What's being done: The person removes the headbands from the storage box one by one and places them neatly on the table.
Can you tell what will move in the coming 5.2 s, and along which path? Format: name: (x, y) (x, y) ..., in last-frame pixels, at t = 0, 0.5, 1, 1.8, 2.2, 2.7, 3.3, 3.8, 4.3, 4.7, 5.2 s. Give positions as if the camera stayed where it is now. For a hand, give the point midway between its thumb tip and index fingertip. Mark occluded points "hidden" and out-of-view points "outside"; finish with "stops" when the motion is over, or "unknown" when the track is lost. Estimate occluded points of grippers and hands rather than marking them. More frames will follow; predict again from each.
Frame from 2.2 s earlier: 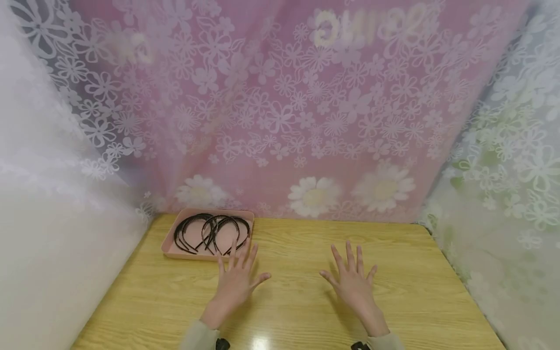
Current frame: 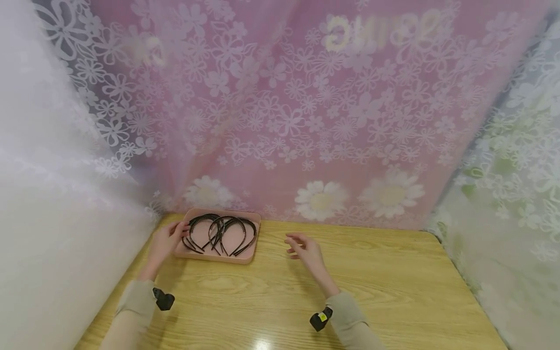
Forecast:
pink rectangular tray: (216, 237) (216, 237) (216, 237) (215, 236) (217, 236) (219, 236) (220, 237) (224, 238) (225, 239) (230, 239) (239, 239)
black toothed headband: (227, 236) (227, 236) (227, 236) (227, 235) (229, 235) (230, 236) (232, 237) (236, 238) (238, 238) (243, 238) (251, 239)
left hand: (193, 221) (175, 226) (176, 237) (178, 238) (180, 239) (182, 240) (183, 241) (186, 243) (189, 244) (194, 244) (204, 244)
right hand: (293, 237) (276, 240) (268, 240) (261, 242) (263, 244) (265, 244) (267, 246) (271, 246) (274, 246) (278, 246) (288, 247)

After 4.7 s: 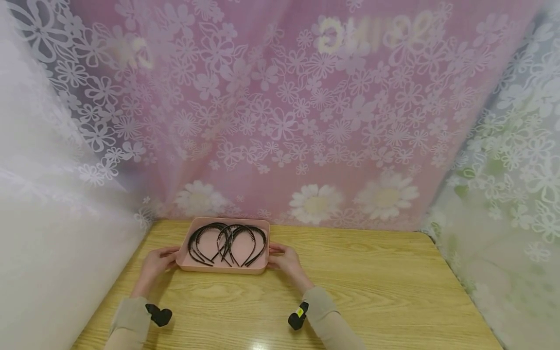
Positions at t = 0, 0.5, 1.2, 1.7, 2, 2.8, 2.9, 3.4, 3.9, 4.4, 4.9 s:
pink rectangular tray: (223, 245) (233, 245) (245, 247) (252, 248) (259, 249) (277, 248) (280, 249) (288, 250) stops
black toothed headband: (236, 244) (245, 244) (256, 247) (263, 248) (270, 248) (286, 248) (288, 248) (297, 249) stops
left hand: (185, 251) (196, 251) (207, 252) (215, 253) (222, 254) (238, 253) (241, 252) (250, 255) stops
right hand: (273, 251) (283, 252) (294, 255) (303, 256) (309, 256) (326, 256) (329, 256) (339, 256) stops

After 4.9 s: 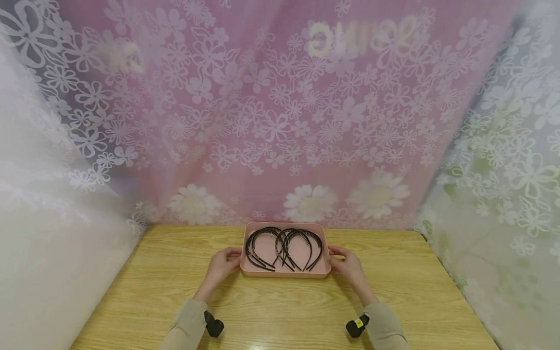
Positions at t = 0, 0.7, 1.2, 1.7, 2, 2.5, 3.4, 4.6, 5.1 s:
pink rectangular tray: (285, 250) (285, 250) (285, 249) (285, 251) (285, 252) (286, 255) (287, 261) (289, 271) (289, 274)
black toothed headband: (293, 249) (294, 249) (293, 248) (293, 250) (294, 251) (294, 254) (297, 260) (298, 269) (298, 272)
left hand: (248, 254) (253, 248) (254, 248) (254, 251) (253, 252) (254, 254) (254, 260) (255, 270) (255, 274)
right hand: (334, 252) (329, 250) (328, 250) (328, 252) (328, 253) (329, 255) (332, 262) (335, 271) (335, 275)

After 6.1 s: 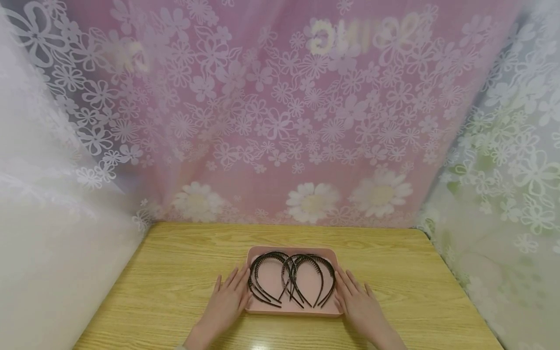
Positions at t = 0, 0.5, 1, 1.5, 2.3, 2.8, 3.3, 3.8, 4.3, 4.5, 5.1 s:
black toothed headband: (302, 279) (302, 280) (302, 280) (302, 280) (302, 280) (303, 280) (301, 279) (298, 265) (290, 262) (286, 262) (266, 259)
left hand: (257, 280) (257, 281) (257, 281) (257, 280) (283, 259) (292, 266) (290, 262) (286, 252) (278, 249) (274, 248) (253, 249)
right hand: (339, 283) (340, 285) (337, 271) stops

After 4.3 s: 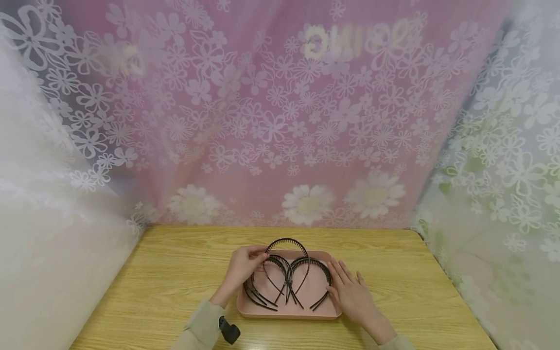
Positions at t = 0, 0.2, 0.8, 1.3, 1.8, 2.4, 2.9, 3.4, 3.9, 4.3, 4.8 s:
black toothed headband: (286, 263) (282, 263) (262, 261) (245, 261) (228, 257) (209, 254) (194, 256) (183, 257) (173, 261) (169, 267) (165, 269)
left hand: (274, 250) (269, 250) (249, 251) (233, 252) (215, 250) (195, 250) (181, 252) (170, 250) (162, 250) (157, 257) (154, 259)

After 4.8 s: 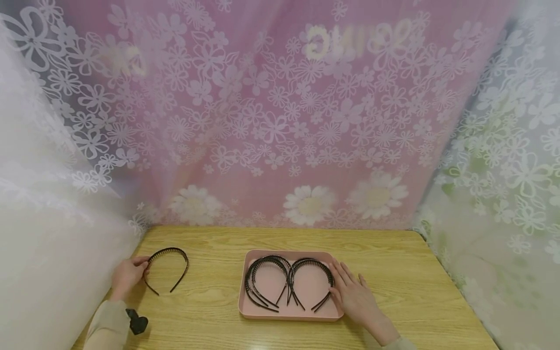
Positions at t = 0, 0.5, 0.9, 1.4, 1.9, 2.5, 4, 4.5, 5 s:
left hand: (155, 259) (153, 260) (152, 261) (152, 260) (161, 247) (179, 238) (234, 243) (254, 248) (267, 254)

